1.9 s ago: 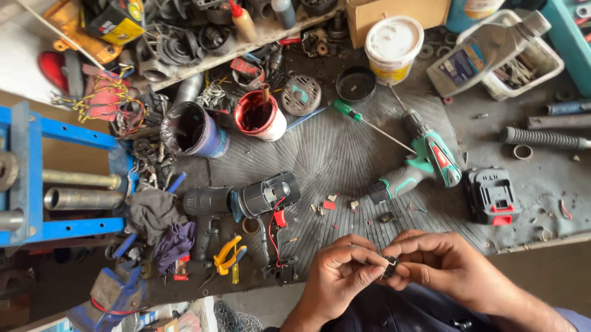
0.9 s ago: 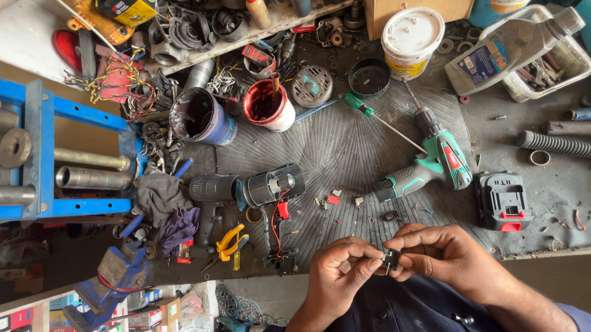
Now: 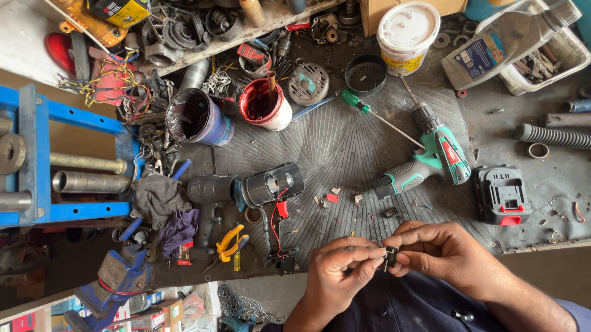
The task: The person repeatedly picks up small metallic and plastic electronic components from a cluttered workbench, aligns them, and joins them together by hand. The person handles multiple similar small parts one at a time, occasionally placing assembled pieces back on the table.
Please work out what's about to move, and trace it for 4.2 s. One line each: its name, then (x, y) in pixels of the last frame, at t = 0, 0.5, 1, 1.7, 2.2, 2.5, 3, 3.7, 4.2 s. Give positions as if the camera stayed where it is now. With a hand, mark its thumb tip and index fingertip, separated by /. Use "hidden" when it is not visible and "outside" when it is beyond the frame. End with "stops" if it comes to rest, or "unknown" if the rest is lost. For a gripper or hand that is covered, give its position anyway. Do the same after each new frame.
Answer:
small black plastic switch housing: (391, 257) (386, 254) (384, 267) (379, 254) (382, 260) (379, 264) (378, 262) (369, 278) (367, 275)
left hand: (378, 261)/(381, 251) (376, 265)/(377, 253) (376, 272)/(374, 263) (368, 269)/(367, 255) (372, 265)/(368, 254) (369, 267)/(364, 260) (369, 273)/(366, 261) (357, 278)/(346, 282) (341, 276)/(337, 271)
right hand: (404, 259)/(386, 248) (396, 266)/(384, 248) (391, 277)/(379, 255) (393, 264)/(385, 250) (397, 259)/(390, 255) (393, 262)/(387, 256) (389, 264)/(384, 256) (379, 277)/(374, 272) (373, 270)/(372, 267)

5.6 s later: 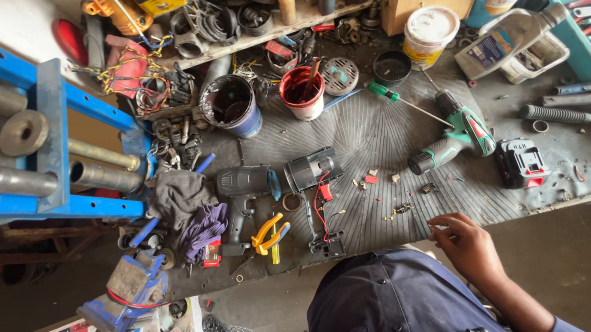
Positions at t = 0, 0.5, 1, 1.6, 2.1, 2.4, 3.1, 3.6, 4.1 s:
right hand: (436, 231)/(431, 225) (431, 233)/(428, 224) (440, 204)/(442, 199) (440, 193)/(435, 179) (450, 199)/(444, 194) (445, 196)/(447, 188) (445, 180)/(442, 174) (447, 188)/(445, 181) (445, 189)/(443, 181)

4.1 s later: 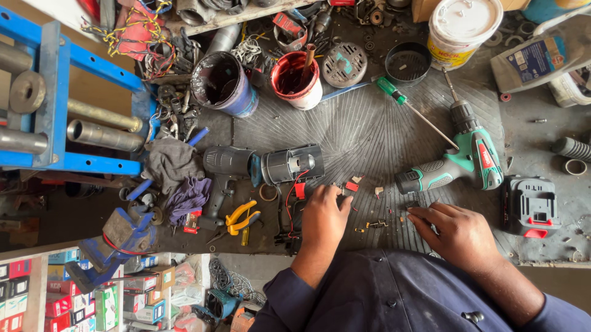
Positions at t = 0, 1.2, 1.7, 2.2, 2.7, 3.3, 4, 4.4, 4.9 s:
small silver metal contact: (340, 189) (403, 277) (403, 282) (397, 270) (396, 259) (395, 254) (392, 260) (371, 254) (335, 234)
left hand: (350, 198)/(338, 193) (396, 283)/(399, 270) (395, 285)/(400, 276) (384, 273)/(386, 263) (387, 260)/(388, 251) (386, 253)/(388, 244) (384, 267)/(388, 257) (364, 261)/(363, 243) (329, 241)/(327, 222)
right hand: (413, 221)/(414, 213) (414, 286)/(406, 284) (413, 292)/(407, 289) (412, 281)/(396, 265) (409, 272)/(404, 265) (404, 269)/(399, 259) (400, 277)/(397, 265) (401, 267)/(407, 260) (391, 234)/(394, 226)

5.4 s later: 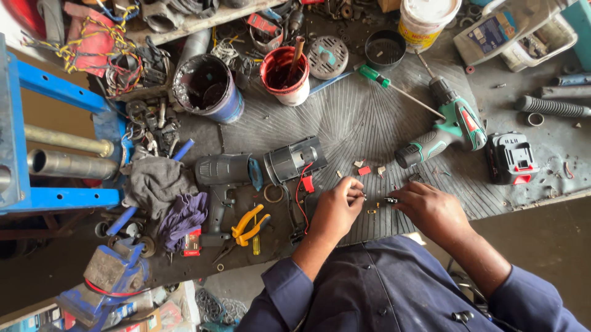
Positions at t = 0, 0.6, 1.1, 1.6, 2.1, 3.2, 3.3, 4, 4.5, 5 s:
small black plastic switch housing: (391, 200) (385, 233) (385, 235) (359, 192) hidden hidden hidden (370, 188) stops
small silver metal contact: (364, 196) hidden hidden hidden (417, 203) (414, 198) (416, 200) (432, 204) (436, 203) (378, 204)
left hand: (362, 197)/(360, 186) (383, 231)/(382, 226) (382, 230)/(379, 224) (361, 187)/(357, 181) (385, 194)/(377, 176) (376, 183)/(375, 153) (379, 182)/(375, 152) (433, 207)/(429, 199) (433, 208)/(430, 200) (379, 209)/(374, 204)
right hand: (394, 208)/(392, 195) (389, 242)/(390, 228) (391, 242)/(393, 234) (417, 200)/(409, 189) (426, 210)/(419, 201) (428, 201)/(419, 193) (431, 202)/(421, 195) (445, 212)/(438, 200) (447, 207)/(447, 195) (447, 181)/(446, 176)

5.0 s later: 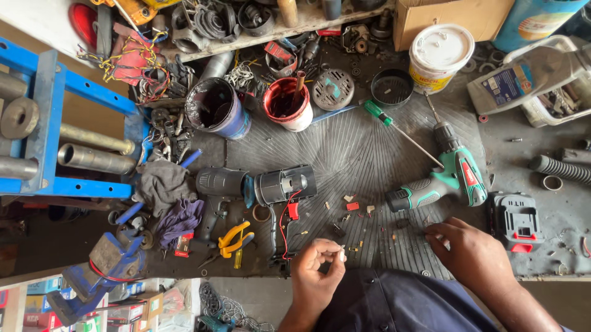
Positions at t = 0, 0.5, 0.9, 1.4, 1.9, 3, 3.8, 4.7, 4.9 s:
small silver metal contact: (343, 249) (350, 246) (359, 266) (384, 282) (383, 280) (369, 264) (359, 259) (343, 243) (344, 244)
left hand: (343, 255)/(338, 249) (343, 249)/(344, 241) (359, 267)/(359, 260) (380, 286)/(375, 280) (382, 285)/(379, 279) (364, 269)/(363, 260) (358, 265)/(355, 258) (341, 253)/(339, 244) (340, 254)/(339, 247)
right hand: (425, 238)/(427, 233) (425, 243)/(425, 235) (409, 263)/(409, 257) (398, 285)/(393, 283) (399, 282)/(390, 279) (415, 245)/(414, 238) (374, 248)/(374, 240) (359, 233)/(357, 223) (370, 232)/(368, 224)

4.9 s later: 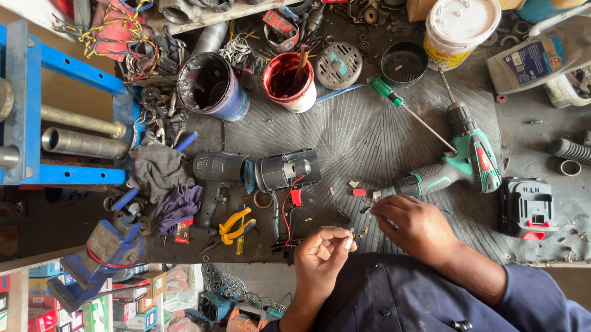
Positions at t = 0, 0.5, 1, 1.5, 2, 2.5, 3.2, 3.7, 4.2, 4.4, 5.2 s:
small silver metal contact: (351, 232) (346, 236) (337, 240) (352, 270) (361, 273) (391, 266) (413, 280) (360, 260) (344, 261) (337, 258) (374, 281)
small metal contact clip: (365, 210) (365, 210) (365, 219) (370, 265) (373, 274) (402, 266) (420, 269) (412, 241) (410, 239) (410, 238) (408, 234)
tiny brass piece: (361, 235) (361, 235) (361, 235) (361, 235) (361, 235) (361, 235) (361, 235) (361, 235) (377, 239) (384, 241) (416, 249)
left hand: (347, 243)/(346, 235) (344, 244)/(340, 235) (335, 247)/(335, 241) (344, 277)/(342, 267) (350, 286)/(352, 275) (382, 282)/(365, 256) (407, 291)/(390, 265) (359, 270)/(352, 263) (345, 274)/(343, 267) (340, 273)/(336, 265) (370, 283)/(366, 276)
right hand: (378, 220)/(376, 211) (386, 224)/(382, 215) (369, 226)/(370, 220) (379, 272)/(367, 261) (382, 276)/(370, 269) (408, 267)/(394, 262) (427, 269)/(412, 264) (416, 246)/(415, 238) (364, 251)/(361, 244) (363, 250)/(362, 247) (433, 260)/(423, 254)

